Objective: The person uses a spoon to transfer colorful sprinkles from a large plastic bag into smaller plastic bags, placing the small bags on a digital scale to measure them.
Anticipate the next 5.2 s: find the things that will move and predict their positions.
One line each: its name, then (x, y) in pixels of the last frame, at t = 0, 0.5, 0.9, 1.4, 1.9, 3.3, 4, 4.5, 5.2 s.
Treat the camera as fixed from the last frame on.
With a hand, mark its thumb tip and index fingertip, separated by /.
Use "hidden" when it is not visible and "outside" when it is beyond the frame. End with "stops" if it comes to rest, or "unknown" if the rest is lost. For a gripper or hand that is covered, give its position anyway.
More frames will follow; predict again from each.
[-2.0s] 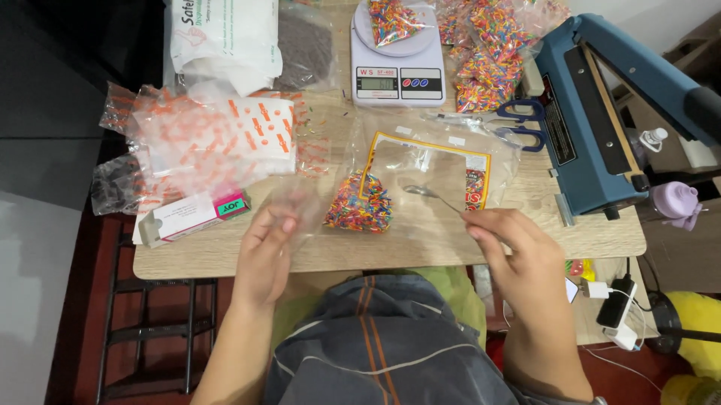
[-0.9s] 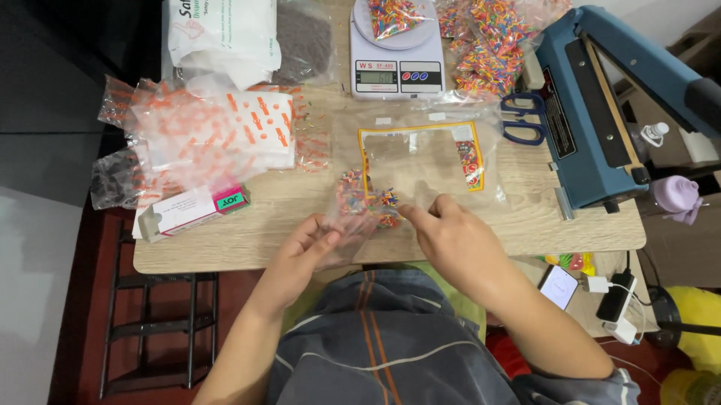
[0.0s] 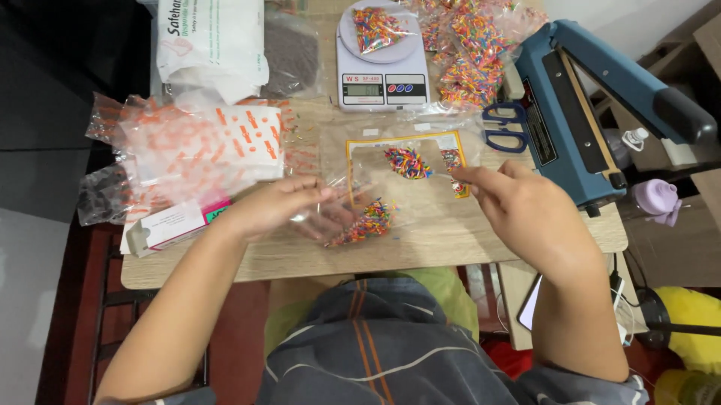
metal spoon: (442, 173) (421, 166) (400, 173) (419, 152) (436, 172) (386, 221) (416, 209) (438, 180) (417, 176)
small clear plastic bag: (327, 210) (328, 201) (333, 202) (317, 207) (318, 251) (327, 255) (324, 255) (330, 225) (335, 215)
left hand: (331, 196)/(337, 207) (333, 183)/(344, 198) (335, 179)/(342, 191) (306, 189)/(331, 191) (289, 241)/(315, 239) (311, 240)/(334, 244) (311, 237)/(328, 244) (326, 201)/(347, 211) (332, 189)/(339, 207)
right hand: (475, 194)/(456, 172) (460, 179)/(438, 165) (444, 180)/(416, 168) (492, 164)/(460, 158) (473, 223)/(452, 186) (416, 222)/(395, 215) (446, 226)/(432, 214) (472, 198)/(456, 180) (456, 191)/(436, 175)

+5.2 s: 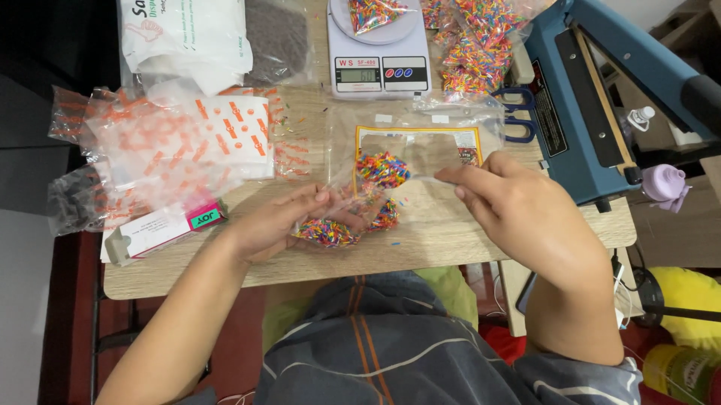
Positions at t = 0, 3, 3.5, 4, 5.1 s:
metal spoon: (421, 177) (592, 299) (578, 294) (579, 295) outside
small clear plastic bag: (332, 219) hidden hidden (315, 244) (326, 241)
right hand: (464, 194)/(442, 176) (553, 303)/(573, 316) (539, 311)/(566, 314) (539, 313)/(565, 316) outside

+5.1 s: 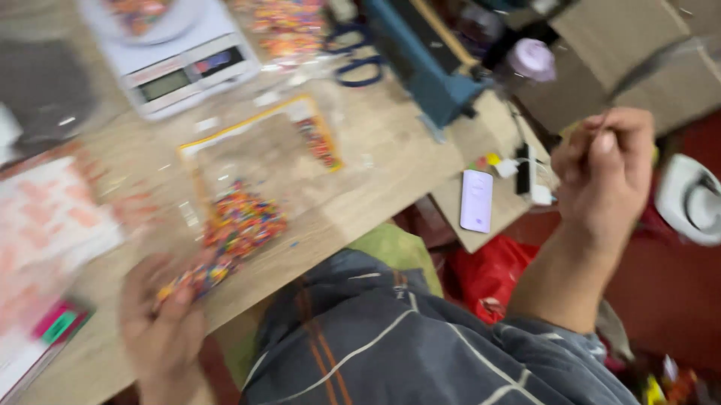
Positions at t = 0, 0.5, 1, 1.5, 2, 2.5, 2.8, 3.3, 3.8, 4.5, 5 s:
metal spoon: (622, 85) (304, 174) (301, 202) (265, 253) (301, 200) (305, 148) (285, 142) (241, 174) (197, 167) (280, 177) (267, 257)
small clear plastic bag: (189, 278) (168, 287) (175, 285) (188, 278) (199, 266) (208, 251) (206, 249) (202, 250) (191, 253) (198, 288) (205, 278)
left hand: (185, 292)/(161, 258) (169, 292)/(168, 264) (179, 288)/(180, 259) (182, 280)/(177, 249) (181, 271)/(192, 239) (186, 248)/(200, 228) (194, 245)/(210, 221) (194, 246)/(214, 219) (209, 268)/(211, 224) (205, 291)/(200, 256) (204, 281)/(202, 247)
right hand: (598, 136)/(596, 128) (364, 189)/(325, 165) (353, 212)/(323, 197) (294, 253)/(281, 242) (342, 210)/(329, 192) (360, 152)/(339, 132) (346, 141)/(320, 126) (295, 170)/(267, 151) (335, 152)/(252, 159) (332, 208)/(309, 183) (304, 265)/(274, 250)

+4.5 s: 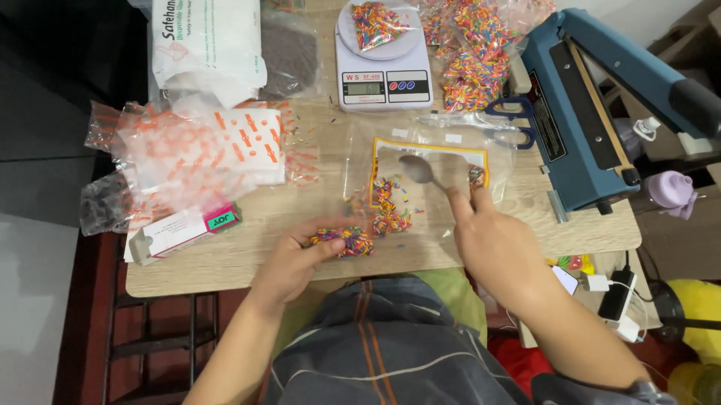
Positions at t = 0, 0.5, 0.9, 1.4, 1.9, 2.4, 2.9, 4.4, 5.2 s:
metal spoon: (436, 183) (395, 240) (413, 225) (444, 211) (475, 194) (452, 194) (411, 215) (549, 113) (611, 75)
small clear plastic bag: (342, 235) (346, 231) (346, 232) (347, 234) (361, 230) (366, 227) (367, 230) (303, 179) (306, 184)
large yellow-bordered sprinkles bag: (426, 180) (426, 180) (426, 180) (426, 180) (426, 180) (426, 180) (426, 180) (417, 178) (422, 163)
left hand: (348, 240)/(354, 213) (348, 233)/(354, 208) (346, 233)/(354, 210) (345, 236)/(356, 217) (363, 221)/(380, 211) (368, 221)/(384, 210) (368, 235)/(387, 219) (261, 170)/(305, 152) (271, 173)/(304, 160)
right hand: (467, 225)/(456, 198) (422, 261)/(403, 237) (445, 250)/(426, 226) (484, 241)/(468, 218) (529, 224)/(514, 203) (507, 220)/(491, 198) (475, 243)/(439, 215) (499, 180)/(523, 145) (523, 154)/(572, 86)

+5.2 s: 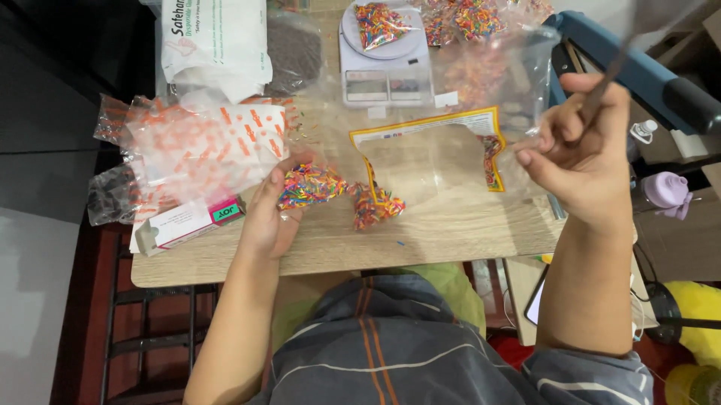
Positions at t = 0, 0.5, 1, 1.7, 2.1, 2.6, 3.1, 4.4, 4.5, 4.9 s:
metal spoon: (608, 77) (499, 88) (407, 250) (379, 237) (363, 249) (382, 172) (324, 69) (366, 179) (363, 184) (363, 194)
small clear plastic bag: (311, 182) (317, 186) (308, 183) (292, 180) (293, 179) (297, 180) (327, 198) (298, 168) (299, 153) (323, 147)
large yellow-bordered sprinkles bag: (428, 160) (407, 180) (409, 178) (397, 159) (396, 157) (385, 157) stops
left hand: (278, 171)/(309, 158) (287, 173)/(310, 157) (274, 171)/(307, 156) (252, 166)/(289, 149) (253, 166)/(290, 149) (256, 166)/(292, 151) (312, 190)/(333, 181) (263, 151)/(290, 144) (272, 134)/(296, 130) (301, 124)/(327, 122)
right hand: (524, 153)/(572, 87) (473, 163)/(493, 110) (425, 267)/(423, 259) (397, 246)/(405, 239) (394, 243)/(396, 241) (396, 194)/(406, 183) (339, 154)/(364, 138) (404, 175)/(385, 176) (402, 179)/(383, 180) (402, 182)/(381, 187)

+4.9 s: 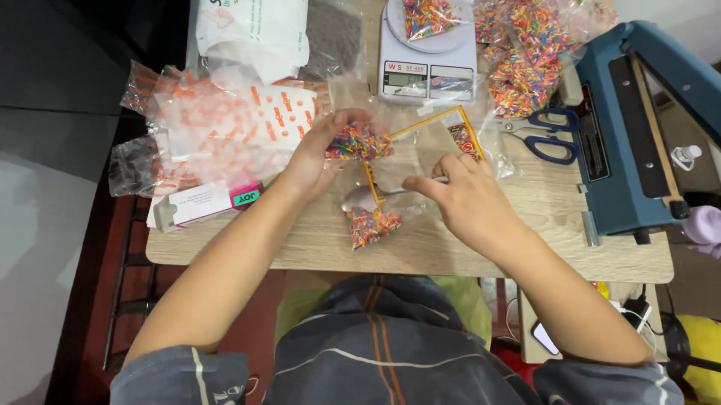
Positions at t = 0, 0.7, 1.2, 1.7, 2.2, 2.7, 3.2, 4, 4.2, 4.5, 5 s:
metal spoon: (393, 192) (419, 198) (453, 178) (492, 150) (480, 100) (480, 78) (467, 162) (408, 194) (461, 173) (441, 204) (402, 199)
small clear plastic bag: (358, 138) (355, 138) (360, 139) (370, 149) (373, 153) (370, 150) (347, 121) (343, 120) (345, 122) (350, 126) (349, 127)
left hand: (340, 112)/(365, 112) (341, 110)/(366, 117) (345, 119)/(371, 120) (364, 131)/(389, 127) (368, 139)/(391, 134) (361, 132)/(388, 128) (321, 97)/(354, 96) (314, 94)/(349, 90) (315, 98)/(351, 97) (326, 103)/(358, 102) (322, 104)/(352, 106)
right hand: (436, 185)/(413, 187) (465, 196)/(436, 197) (502, 187)/(469, 173) (566, 148)/(520, 140) (558, 72)/(504, 78) (508, 78)/(541, 88) (520, 176)/(485, 154) (443, 192)/(428, 184) (504, 184)/(478, 167) (476, 209)/(459, 194) (432, 202)/(416, 196)

